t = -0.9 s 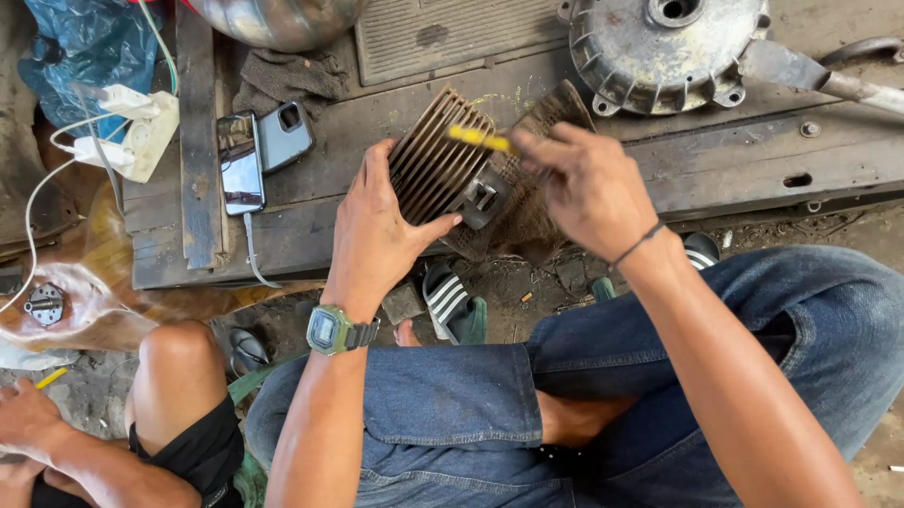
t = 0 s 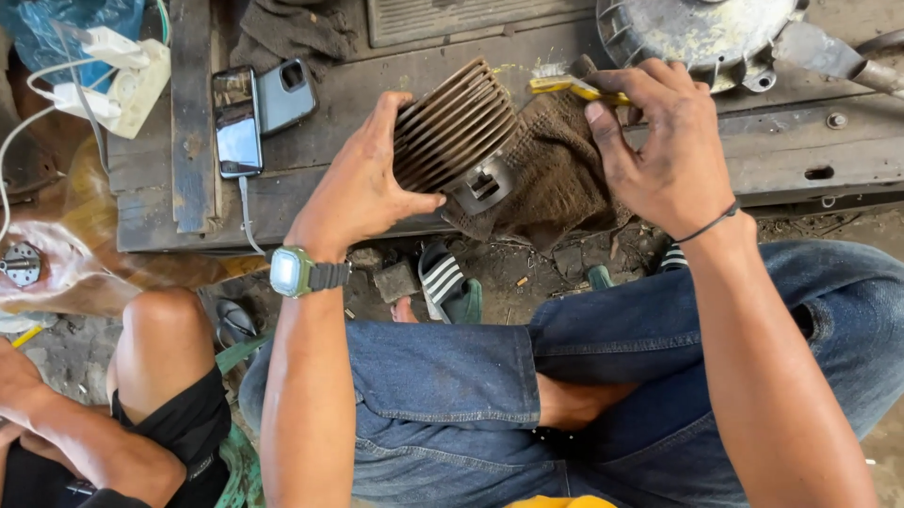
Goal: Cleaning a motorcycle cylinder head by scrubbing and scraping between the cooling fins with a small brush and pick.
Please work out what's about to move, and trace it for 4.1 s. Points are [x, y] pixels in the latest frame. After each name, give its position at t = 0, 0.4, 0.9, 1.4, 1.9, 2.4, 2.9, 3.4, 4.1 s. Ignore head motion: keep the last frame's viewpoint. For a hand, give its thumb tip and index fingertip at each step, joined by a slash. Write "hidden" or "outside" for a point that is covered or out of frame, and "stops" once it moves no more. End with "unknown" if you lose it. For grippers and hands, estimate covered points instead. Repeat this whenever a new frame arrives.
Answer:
yellow toothbrush: [610, 95] [634, 125] [619, 139] stops
metal scraper: [867, 71] [867, 71] [867, 71] [889, 79] [821, 73] [592, 65] [590, 72] [596, 77] [622, 72]
left hand: [444, 206]/[417, 107] [410, 200]/[415, 102] [454, 169]/[408, 110] [462, 200]/[404, 108] [467, 198]/[405, 109] stops
right hand: [592, 105]/[594, 85] [632, 134]/[614, 122] [773, 116]/[773, 93] outside [863, 100]/outside [638, 74]/[637, 28] [644, 68]/[631, 47] [646, 80]/[645, 59] [674, 78]/[684, 42]

